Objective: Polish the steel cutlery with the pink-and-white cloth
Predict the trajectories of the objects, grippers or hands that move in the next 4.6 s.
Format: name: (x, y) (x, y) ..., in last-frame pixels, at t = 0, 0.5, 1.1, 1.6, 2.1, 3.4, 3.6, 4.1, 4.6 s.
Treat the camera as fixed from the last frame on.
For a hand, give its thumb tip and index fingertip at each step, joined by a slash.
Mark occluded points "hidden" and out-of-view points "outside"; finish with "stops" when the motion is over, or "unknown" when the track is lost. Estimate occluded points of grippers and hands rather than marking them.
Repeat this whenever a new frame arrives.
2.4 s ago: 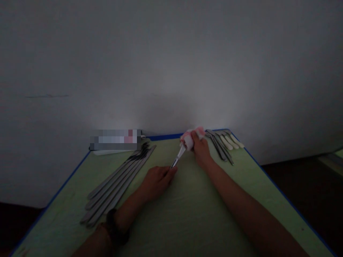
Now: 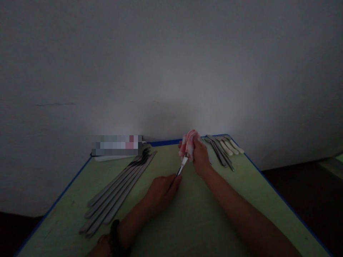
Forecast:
pink-and-white cloth: hidden hidden (188, 143) (185, 144) (177, 171) (204, 177) (189, 188) (173, 211) (176, 211)
steel table knife: (185, 159) (186, 157) (185, 155) (184, 147) (179, 165) (149, 155) (153, 155) (153, 156) (156, 158)
left hand: (181, 178)/(177, 189) (181, 176)/(176, 189) (179, 177)/(177, 186) (177, 173)/(171, 182) (158, 155)/(164, 164) (144, 152)/(150, 152) (144, 152)/(151, 151) (146, 153)/(153, 151) (155, 156)/(159, 154)

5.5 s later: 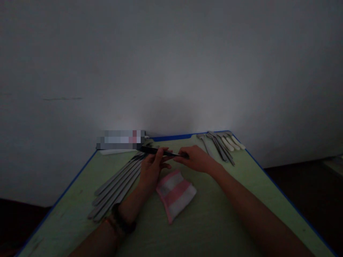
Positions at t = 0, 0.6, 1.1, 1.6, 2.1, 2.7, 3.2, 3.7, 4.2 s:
steel table knife: (161, 152) (189, 138) (197, 151) (199, 154) (200, 155) (200, 154) stops
left hand: (163, 150)/(167, 150) (174, 156)/(177, 156) (176, 158)/(180, 160) (177, 159)/(181, 163) (178, 161)/(181, 165) stops
right hand: (175, 160)/(180, 161) (192, 142)/(193, 148) (194, 155)/(201, 161) (197, 157)/(203, 164) (197, 158)/(205, 165) (198, 156)/(206, 161) (201, 155)/(206, 163) stops

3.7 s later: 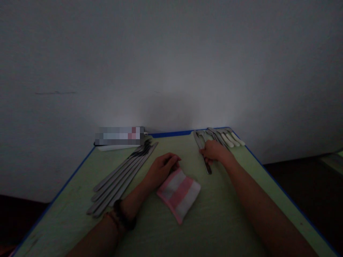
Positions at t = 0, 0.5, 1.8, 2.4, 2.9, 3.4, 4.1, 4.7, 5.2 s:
pink-and-white cloth: (179, 194) (179, 194) (165, 195) (165, 196) (160, 185) (164, 176) (165, 166) (163, 169) (161, 163)
steel table knife: (135, 173) (135, 173) (135, 173) (135, 173) (130, 178) (139, 174) (155, 161) (155, 162) (154, 166)
left hand: (178, 157)/(181, 162) (178, 158)/(181, 162) (144, 183)/(146, 163) (131, 186)/(132, 166) (133, 181)/(139, 172) (154, 173)/(162, 163) (158, 166)/(164, 155) (154, 172)/(159, 162) (144, 181)/(154, 172)
right hand: (201, 152)/(205, 159) (202, 151)/(206, 158) (169, 173)/(172, 175) (171, 173)/(173, 175) (167, 172)/(173, 170) (172, 164)/(175, 162) (168, 169)/(170, 164) (164, 174)/(169, 167) (169, 168)/(171, 166)

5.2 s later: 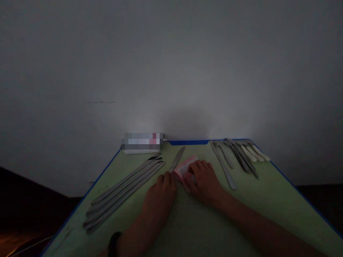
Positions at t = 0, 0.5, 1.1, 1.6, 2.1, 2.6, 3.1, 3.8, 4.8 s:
pink-and-white cloth: (185, 171) (184, 168) (201, 151) (199, 153) (196, 155) (193, 163) stops
steel table knife: (171, 172) (167, 178) (181, 169) (189, 162) (194, 163) (193, 164) (197, 168) (198, 166) (202, 161)
left hand: (164, 187)/(172, 179) (160, 190)/(166, 190) (179, 175)/(181, 178) (182, 174)/(185, 172) (183, 176)/(185, 169) (184, 176)/(185, 181) (188, 182)/(191, 182) (194, 196)/(195, 185) (189, 188)/(188, 199)
right hand: (187, 176)/(189, 174) (193, 171)/(190, 166) (208, 157)/(205, 156) unknown

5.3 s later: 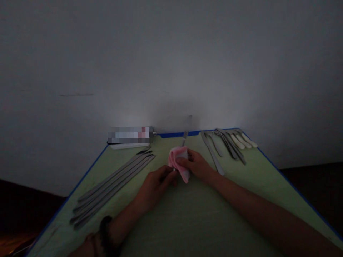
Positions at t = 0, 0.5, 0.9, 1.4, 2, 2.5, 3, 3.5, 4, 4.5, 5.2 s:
steel table knife: (183, 148) (182, 149) (185, 148) (188, 148) (186, 147) (185, 148) (179, 148) (190, 145) stops
left hand: (176, 172)/(177, 179) (174, 173)/(175, 179) (173, 169)/(172, 170) (175, 171)/(170, 167) (174, 172)/(172, 173) (176, 172)/(173, 171) (180, 179)/(177, 182) (174, 172)/(170, 173) (174, 171)/(174, 170) (175, 174)/(175, 180) (175, 173)/(177, 175)
right hand: (177, 161)/(177, 157) (178, 164)/(176, 157) (179, 164)/(180, 155) (186, 157)/(185, 159) (177, 169)/(177, 157) (177, 165)/(177, 158) (176, 167)/(175, 163) (184, 154)/(180, 156) (181, 158)/(179, 159) (181, 157)/(180, 159) (181, 163)/(182, 156)

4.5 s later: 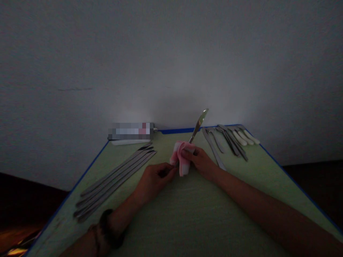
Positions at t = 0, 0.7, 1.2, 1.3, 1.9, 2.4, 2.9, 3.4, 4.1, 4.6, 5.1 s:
pink-and-white cloth: (182, 156) (180, 153) (180, 153) (180, 153) (181, 153) (181, 154) (181, 154) (184, 150) (180, 155) (186, 149) (188, 147)
steel table knife: (191, 141) (190, 140) (187, 141) (187, 141) (188, 142) (189, 142) (189, 142) (186, 146) (184, 151) (183, 155) (183, 155)
left hand: (176, 170)/(176, 175) (177, 169)/(178, 171) (178, 171)/(178, 175) (177, 169)/(178, 173) (177, 172)/(174, 179) (178, 168)/(174, 180) (178, 170)/(174, 179) (176, 175)/(177, 179) (176, 174)/(177, 176) (176, 171)/(169, 182) (176, 171)/(169, 183)
right hand: (182, 153)/(181, 155) (183, 159)/(183, 152) (182, 152)/(180, 152) (182, 155)/(181, 153) (178, 154)/(177, 153) (178, 157)/(178, 152) (177, 161)/(177, 156) (179, 157)/(179, 151) (180, 159)/(177, 156) (186, 147)/(183, 148) (188, 145)/(185, 145)

